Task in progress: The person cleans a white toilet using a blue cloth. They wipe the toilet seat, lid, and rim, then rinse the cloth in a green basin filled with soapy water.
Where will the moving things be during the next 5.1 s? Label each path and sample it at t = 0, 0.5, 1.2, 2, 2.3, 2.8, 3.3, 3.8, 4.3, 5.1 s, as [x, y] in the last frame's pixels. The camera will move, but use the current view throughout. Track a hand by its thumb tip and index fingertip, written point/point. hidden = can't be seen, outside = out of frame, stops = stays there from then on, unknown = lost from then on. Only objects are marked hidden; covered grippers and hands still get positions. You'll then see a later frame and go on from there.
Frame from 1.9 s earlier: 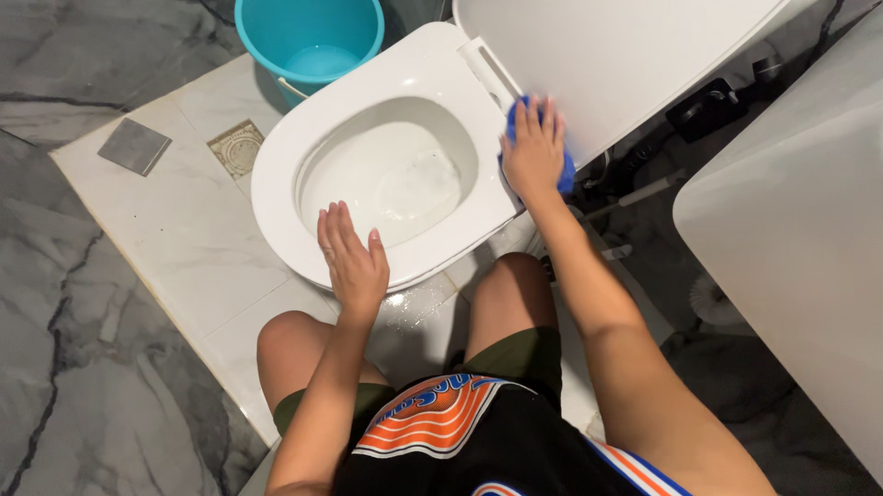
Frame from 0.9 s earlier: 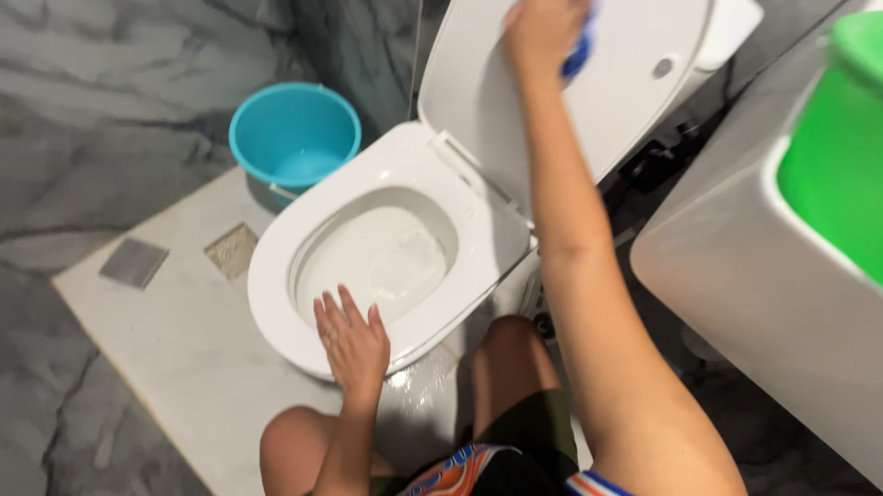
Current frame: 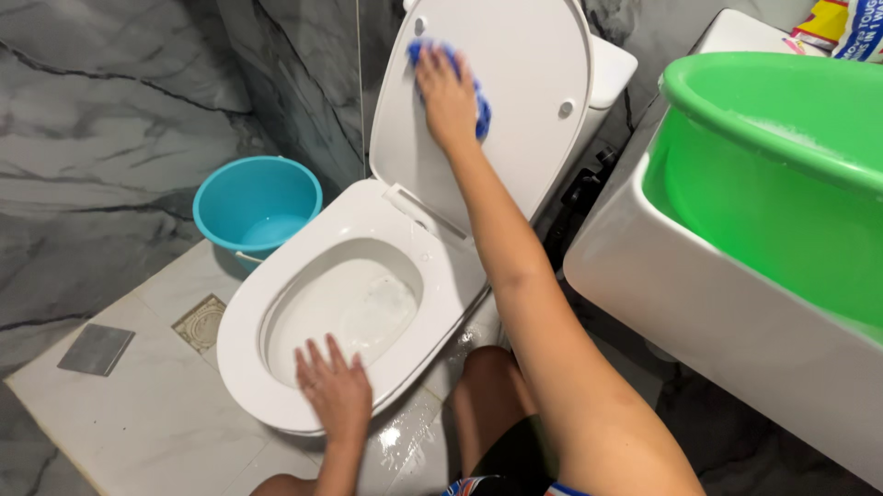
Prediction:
blue cloth: [450, 85] [539, 97] [555, 117] [528, 153] [533, 95] [463, 108] [528, 64] [482, 155] [458, 40] [465, 103]
left hand: [358, 354]/[327, 335] [444, 348]/[429, 317] [443, 348]/[419, 320] [421, 361]/[395, 332] [420, 360]/[394, 332] [419, 360]/[393, 332] stops
right hand: [431, 92]/[421, 65] [532, 104]/[537, 66] [539, 92]/[566, 67] [495, 174]/[512, 134] [525, 101]/[519, 64] [442, 96]/[444, 105] [511, 34]/[541, 20] [481, 153]/[477, 133] [446, 18]/outside [453, 126]/[448, 98]

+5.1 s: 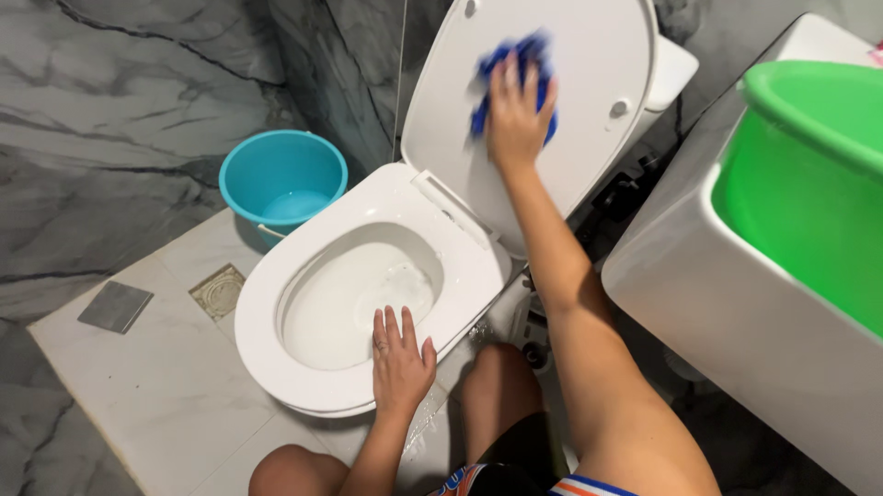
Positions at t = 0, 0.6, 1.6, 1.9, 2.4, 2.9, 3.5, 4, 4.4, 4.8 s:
blue cloth: [515, 83] [441, 172] [511, 222] [606, 119] [596, 131] [576, 153] [489, 47] [489, 188] [540, 162] [497, 255]
right hand: [498, 106]/[498, 75] [424, 185]/[420, 175] [496, 228]/[497, 218] [597, 150]/[615, 111] [592, 155]/[618, 110] [585, 167]/[601, 127] [479, 33]/[493, 3] [481, 205]/[473, 183] [534, 180]/[522, 157] [496, 266]/[486, 244]

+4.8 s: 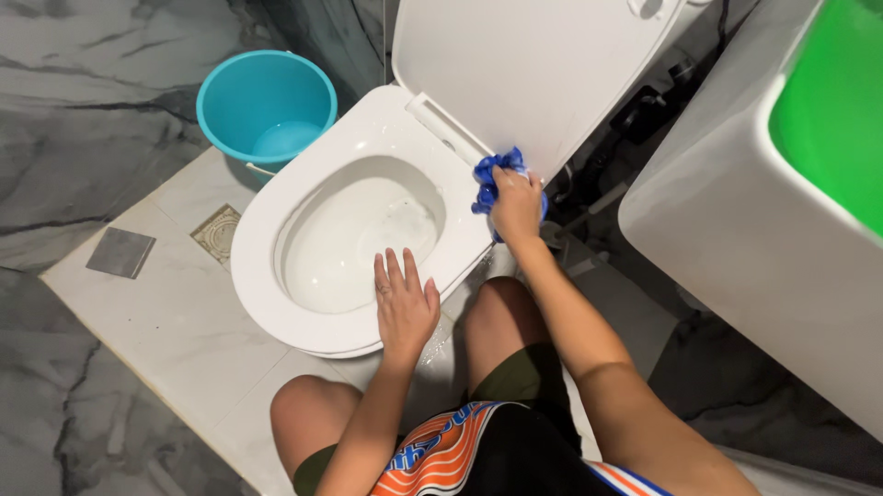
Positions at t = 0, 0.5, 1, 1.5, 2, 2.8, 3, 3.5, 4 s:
blue cloth: [504, 183] [432, 127] [448, 144] [487, 177] [440, 134] [460, 153] [478, 218] [439, 274] [331, 325]
left hand: [430, 283]/[403, 253] [428, 279]/[401, 248] [429, 277]/[403, 247] [426, 276]/[401, 247] [427, 278]/[402, 250] [426, 283]/[401, 252] [424, 283]/[403, 253] [335, 297]/[305, 273] [225, 346]/[183, 331]
right hand: [503, 195]/[491, 171] [429, 131]/[424, 114] [443, 145]/[442, 124] [486, 182]/[479, 158] [423, 142]/[428, 114] [444, 165]/[439, 136] [458, 235]/[462, 211] [446, 278]/[428, 261] [329, 336]/[305, 327]

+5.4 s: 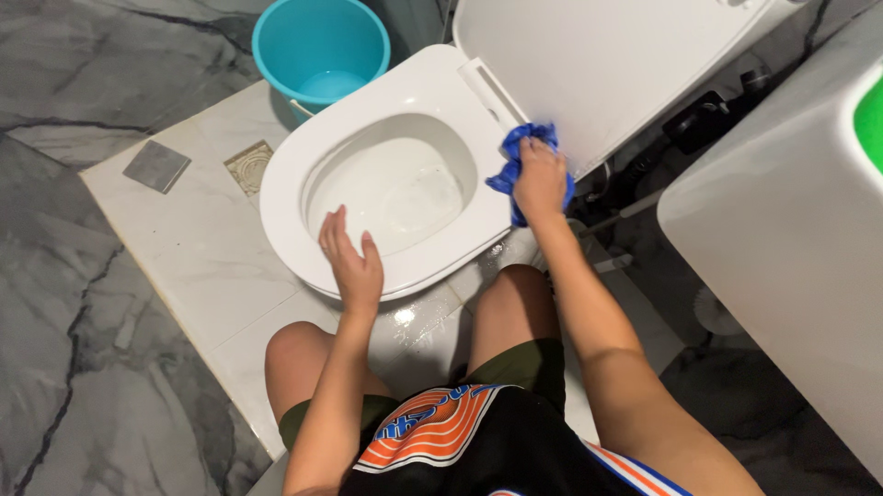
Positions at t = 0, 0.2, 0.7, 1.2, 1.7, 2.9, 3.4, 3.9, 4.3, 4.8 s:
blue cloth: [528, 165] [507, 140] [509, 151] [531, 163] [505, 217] [520, 215] [340, 260] [349, 101] [433, 65] [498, 137]
left hand: [366, 236]/[342, 208] [405, 243]/[386, 213] [471, 240]/[476, 206] [494, 242]/[510, 213] [491, 245]/[488, 211] [372, 242]/[348, 211] [273, 230]/[233, 204] [279, 231]/[247, 205] [333, 239]/[310, 206] [370, 245]/[351, 214]
right hand: [527, 168]/[525, 139] [505, 138]/[504, 111] [510, 150]/[506, 122] [535, 163]/[523, 137] [509, 218]/[502, 202] [525, 216]/[525, 197] [320, 296]/[305, 263] [341, 91]/[335, 87] [427, 51]/[422, 35] [497, 136]/[492, 108]

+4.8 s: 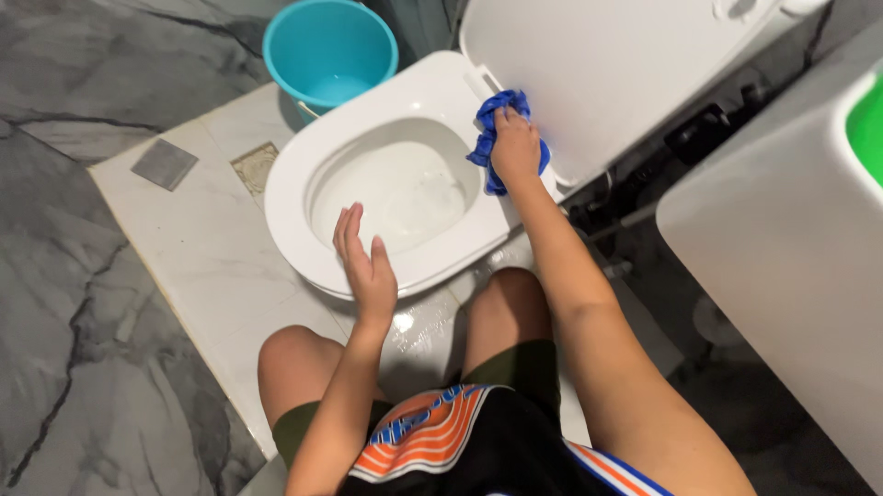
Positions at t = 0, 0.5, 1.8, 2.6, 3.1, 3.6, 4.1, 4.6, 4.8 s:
blue cloth: [505, 136] [498, 227] [661, 30] [700, 1] outside [595, 87] outside [701, 7] [620, 107]
left hand: [378, 241]/[360, 209] [474, 251]/[469, 216] [523, 247]/[533, 213] [528, 258]/[520, 211] stops
right hand: [504, 135]/[499, 107] [504, 229]/[503, 209] [647, 44]/outside [692, 15]/outside outside [577, 99]/[572, 69] outside [690, 16]/outside [608, 122]/[606, 84]

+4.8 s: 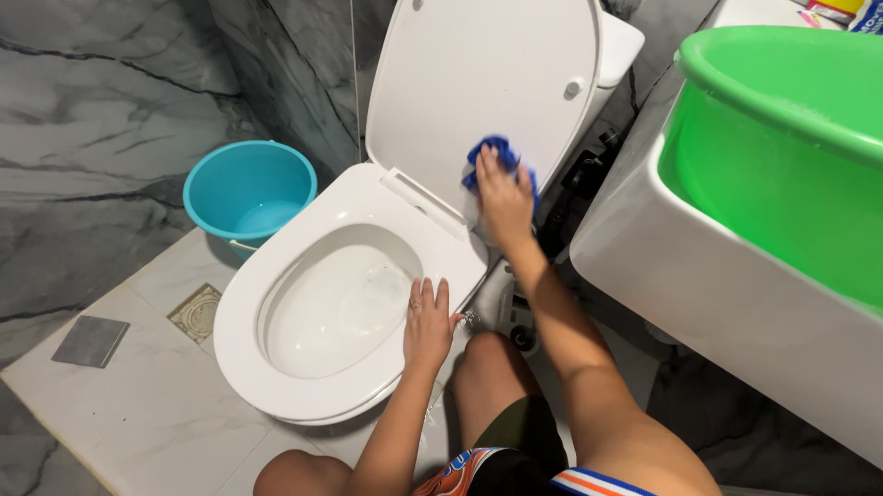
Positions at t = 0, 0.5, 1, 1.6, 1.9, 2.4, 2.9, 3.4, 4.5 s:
blue cloth: [497, 172] [591, 93] outside outside outside [394, 6] [387, 127] [493, 131] [548, 201]
right hand: [492, 185]/[480, 158] [576, 109]/[600, 76] [540, 0]/outside [538, 8]/outside outside [386, 33]/[377, 7] [386, 145]/[379, 140] [490, 150]/[480, 127] [543, 210]/[573, 189]

